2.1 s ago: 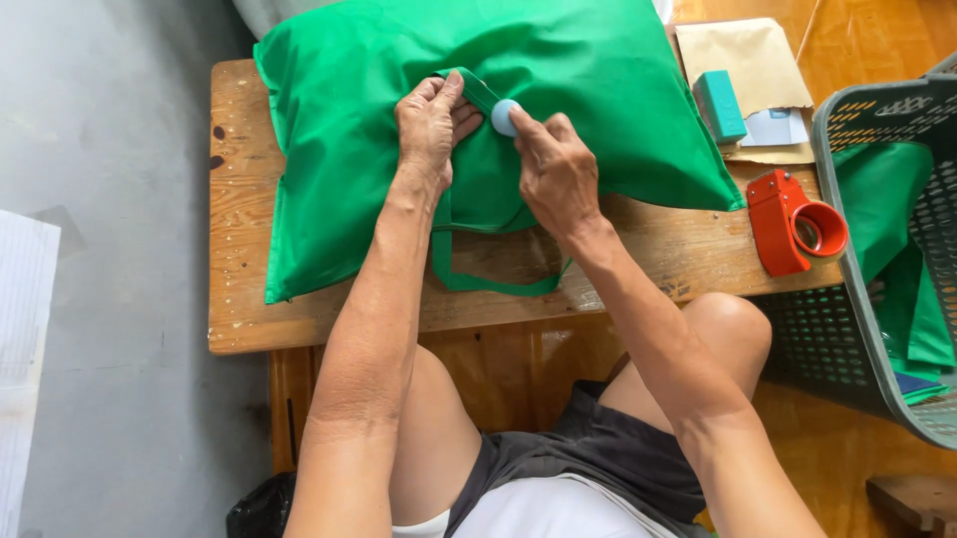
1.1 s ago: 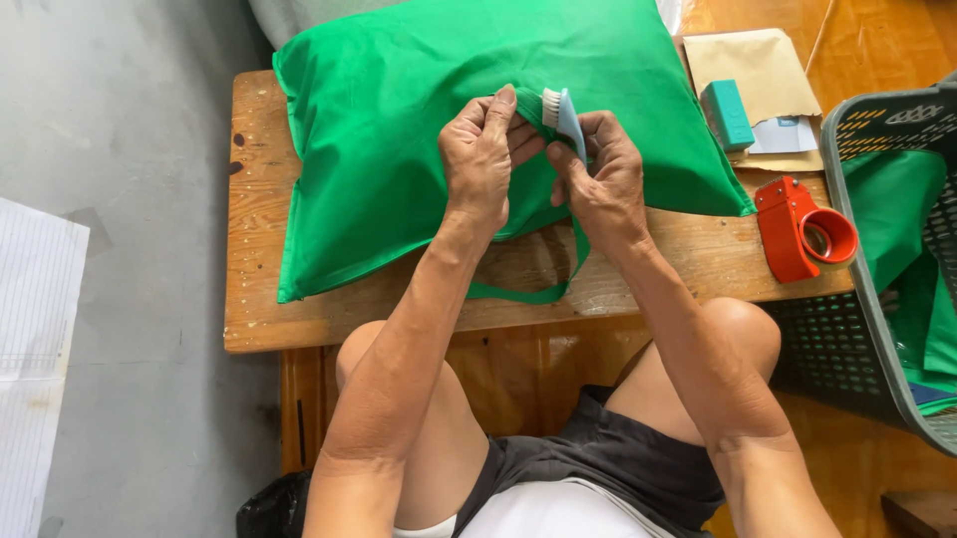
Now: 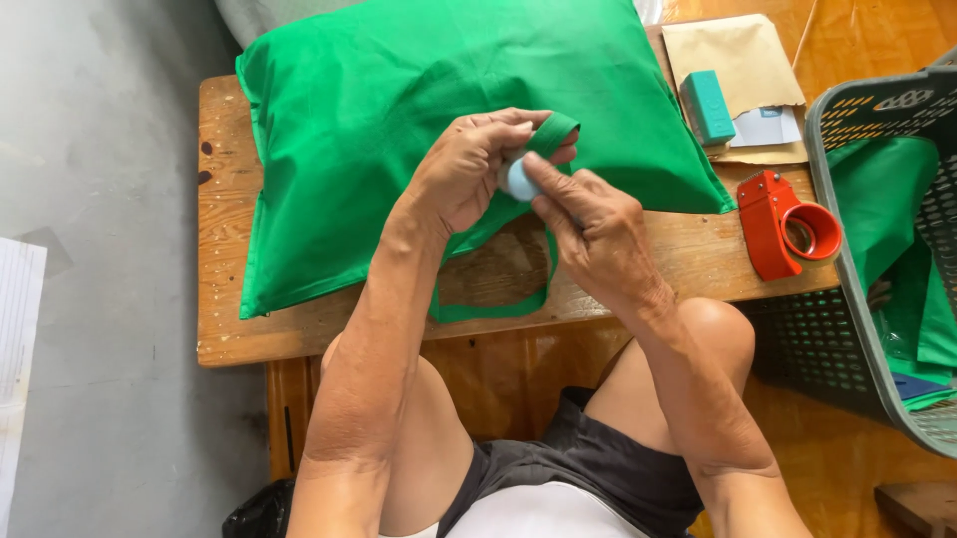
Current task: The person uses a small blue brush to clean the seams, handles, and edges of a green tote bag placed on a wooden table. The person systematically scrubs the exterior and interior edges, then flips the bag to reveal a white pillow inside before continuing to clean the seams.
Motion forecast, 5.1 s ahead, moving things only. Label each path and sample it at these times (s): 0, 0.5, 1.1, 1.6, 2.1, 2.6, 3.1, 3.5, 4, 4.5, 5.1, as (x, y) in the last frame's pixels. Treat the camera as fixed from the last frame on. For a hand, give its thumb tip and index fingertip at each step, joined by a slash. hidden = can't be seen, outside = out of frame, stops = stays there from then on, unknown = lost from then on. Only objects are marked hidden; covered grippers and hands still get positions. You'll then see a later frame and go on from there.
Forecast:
small blue brush: (528, 181) (535, 128) (471, 162) (453, 158) (433, 200) (441, 185) (426, 257) (469, 176) (536, 196) (586, 187) (761, 178)
left hand: (532, 129)/(555, 119) (466, 53)/(544, 85) (459, 56)/(515, 26) (486, 91)/(497, 59) (483, 73)/(484, 60) (480, 65)/(482, 54) (480, 70)/(484, 58) (473, 67)/(477, 53) (467, 56)/(467, 49) (464, 58)/(464, 43) (465, 60)/(475, 49)
right hand: (540, 198)/(530, 157) (544, 150)/(548, 106) (496, 184)/(475, 151) (485, 179)/(453, 141) (457, 216)/(434, 191) (467, 202)/(446, 171) (443, 266)/(417, 249) (499, 202)/(479, 167) (548, 220)/(543, 192) (589, 208)/(595, 184) (732, 174)/(772, 174)

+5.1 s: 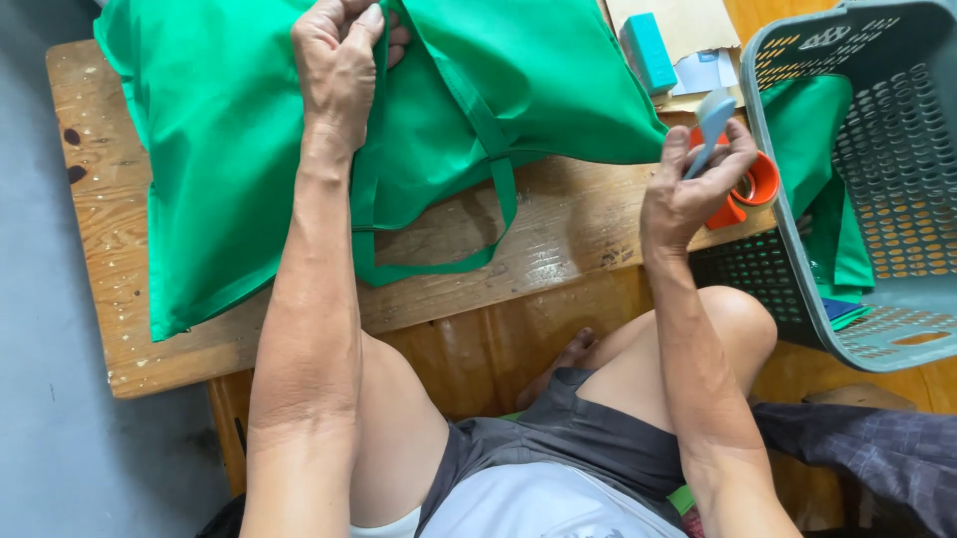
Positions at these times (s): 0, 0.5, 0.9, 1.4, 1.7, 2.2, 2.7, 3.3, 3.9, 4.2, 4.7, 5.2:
green tote bag with pillow inside: (366, 102) (377, 87) (388, 111) (415, 95) (438, 118) (450, 140) (451, 141) (445, 140) (434, 149) (439, 143) (426, 154) (423, 154)
small blue brush: (710, 129) (568, 219) (506, 307) (402, 253) (512, 242) (412, 337) (397, 364) (425, 319) (485, 274) (441, 296) (484, 272) (503, 259)
left hand: (381, 10)/outside (391, 171)/(322, 54) (291, 99)/(199, 92) (304, 96)/(227, 54) (376, 284)/(327, 273) (397, 346)/(403, 346) (389, 348)/(394, 346) (389, 326)/(386, 315) (371, 332)/(364, 316) (405, 310)/(415, 301) (380, 313)/(400, 307) (418, 293)/(441, 284)
right hand: (682, 127)/(720, 123) (563, 265)/(544, 229) (511, 325)/(516, 320) (393, 276)/(409, 280) (501, 267)/(501, 249) (438, 357)/(413, 331) (422, 381)/(393, 364) (455, 337)/(426, 320) (501, 296)/(488, 266) (463, 317)/(445, 293) (500, 294)/(489, 264) (514, 283)/(507, 250)

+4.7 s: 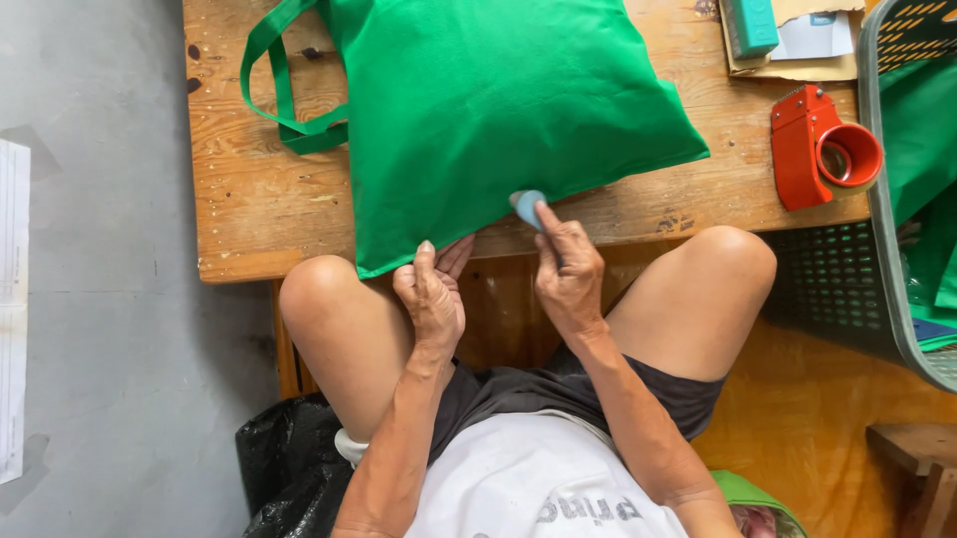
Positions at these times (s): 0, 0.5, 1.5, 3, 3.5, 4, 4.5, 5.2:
green tote bag with pillow inside: (493, 87) (491, 88) (479, 85) (465, 103) (458, 101) (452, 100) (449, 113) (470, 91)
small blue brush: (532, 211) (553, 201) (536, 215) (583, 242) (648, 241) (669, 235) (707, 249) (735, 49)
left hand: (429, 238)/(448, 236) (467, 224)/(490, 220) (518, 202)/(533, 200) (569, 220)/(593, 231) (606, 216)/(628, 220) (605, 216)/(633, 221) (465, 304)/(449, 319) (413, 237)/(365, 251)
right hand: (545, 236)/(538, 202) (561, 227)/(558, 190) (541, 241)/(539, 209) (581, 264)/(582, 233) (647, 266)/(654, 231) (670, 262)/(679, 229) (675, 254)/(702, 235) (730, 62)/(743, 26)

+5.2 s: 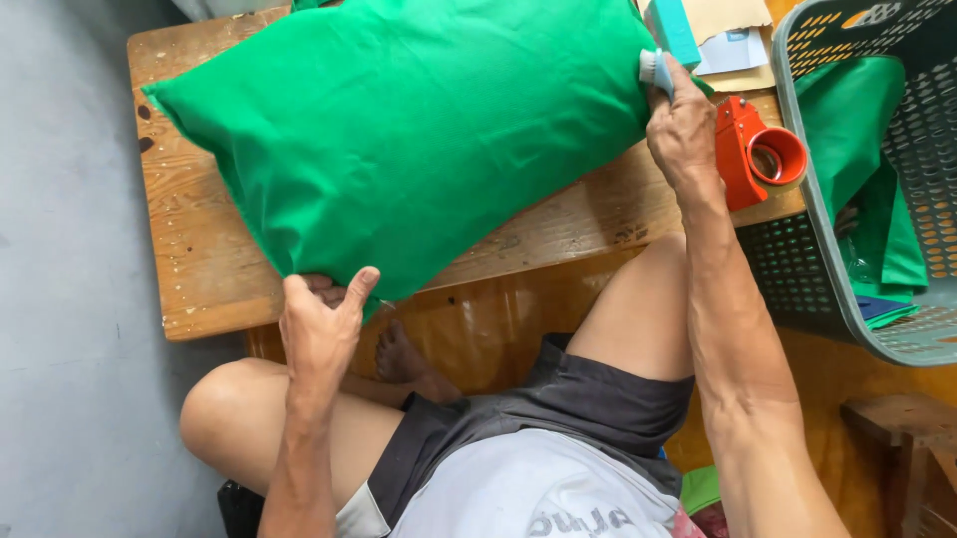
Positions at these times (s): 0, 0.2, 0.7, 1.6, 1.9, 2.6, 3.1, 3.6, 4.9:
green tote bag with pillow inside: (419, 127) (439, 97) (467, 91) (471, 115) (466, 122) (466, 123) (456, 126) (453, 126) (437, 137)
small blue brush: (658, 72) (624, 184) (447, 256) (417, 325) (445, 286) (459, 271) (471, 264) (444, 281) (480, 265)
left hand: (374, 272)/(328, 290) (333, 206)/(234, 179) (389, 109)/(306, 73) (392, 304)/(400, 315) (389, 301)/(398, 310) (397, 299)/(401, 305) (396, 291)/(404, 282) (422, 273)/(439, 265) (442, 254)/(458, 248)
right hand: (655, 84)/(662, 51) (625, 207)/(651, 155) (442, 261)/(458, 246) (429, 341)/(421, 321) (455, 299)/(451, 278) (474, 284)/(466, 262) (480, 280)/(476, 256) (452, 301)/(449, 275) (490, 281)/(489, 254)

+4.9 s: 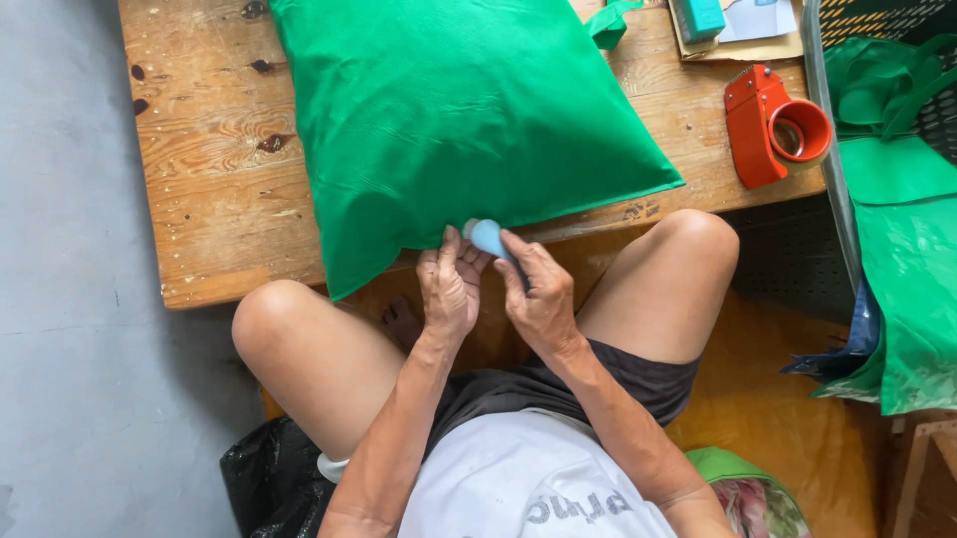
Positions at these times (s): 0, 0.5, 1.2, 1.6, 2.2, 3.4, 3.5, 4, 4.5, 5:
green tote bag with pillow inside: (446, 102) (443, 99) (443, 91) (440, 90) (442, 80) (455, 74) (448, 78) (447, 58) (335, 85) (285, 148)
small blue brush: (489, 239) (562, 217) (581, 212) (620, 205) (680, 188) (655, 139) (653, 138) (667, 124) (402, 377) (555, 160)
left hand: (450, 227)/(466, 221) (476, 220)/(499, 216) (543, 198)/(565, 200) (570, 189)/(596, 195) (617, 182)/(628, 207) (399, 148)/(326, 99) (390, 157)/(318, 110) (356, 167)/(302, 132) (334, 194)/(324, 169) (257, 220)/(252, 200)
right hand: (499, 256)/(498, 228) (569, 235)/(573, 207) (586, 232)/(591, 205) (626, 230)/(633, 205) (685, 207)/(692, 183) (632, 149)/(651, 149) (628, 149)/(658, 146) (609, 136)/(638, 132) (420, 304)/(381, 295) (552, 170)/(544, 147)

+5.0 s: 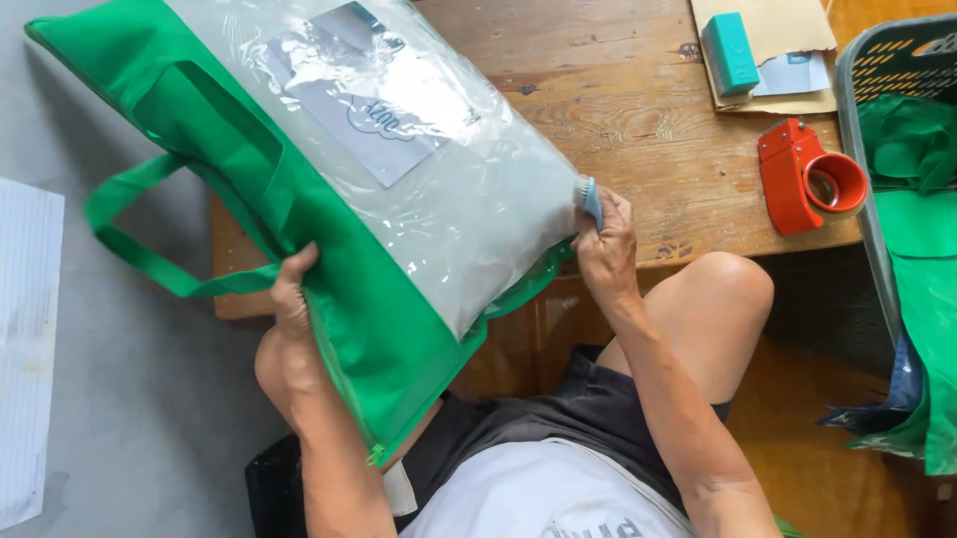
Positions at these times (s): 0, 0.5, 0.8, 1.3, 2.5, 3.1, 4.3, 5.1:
green tote bag with pillow inside: (344, 179) (464, 184) (497, 134) (523, 98) (488, 124) (494, 123) (501, 127) (501, 131)
small blue brush: (591, 202) (670, 279) (682, 223) (649, 163) (434, 345) (437, 275) (441, 316) (467, 326)
left hand: (311, 243)/(307, 224) (394, 226)/(399, 213) (431, 156)/(440, 152) (398, 238)/(417, 266) (405, 293)/(425, 300) (417, 299)/(427, 296) (437, 316)/(440, 293) (442, 320)/(440, 295)
right hand: (588, 211)/(581, 189) (651, 273)/(663, 260) (645, 211)/(684, 190) (637, 178)/(675, 143) (458, 359)/(434, 341) (462, 288)/(434, 269) (471, 330)/(437, 317) (491, 335)/(463, 321)

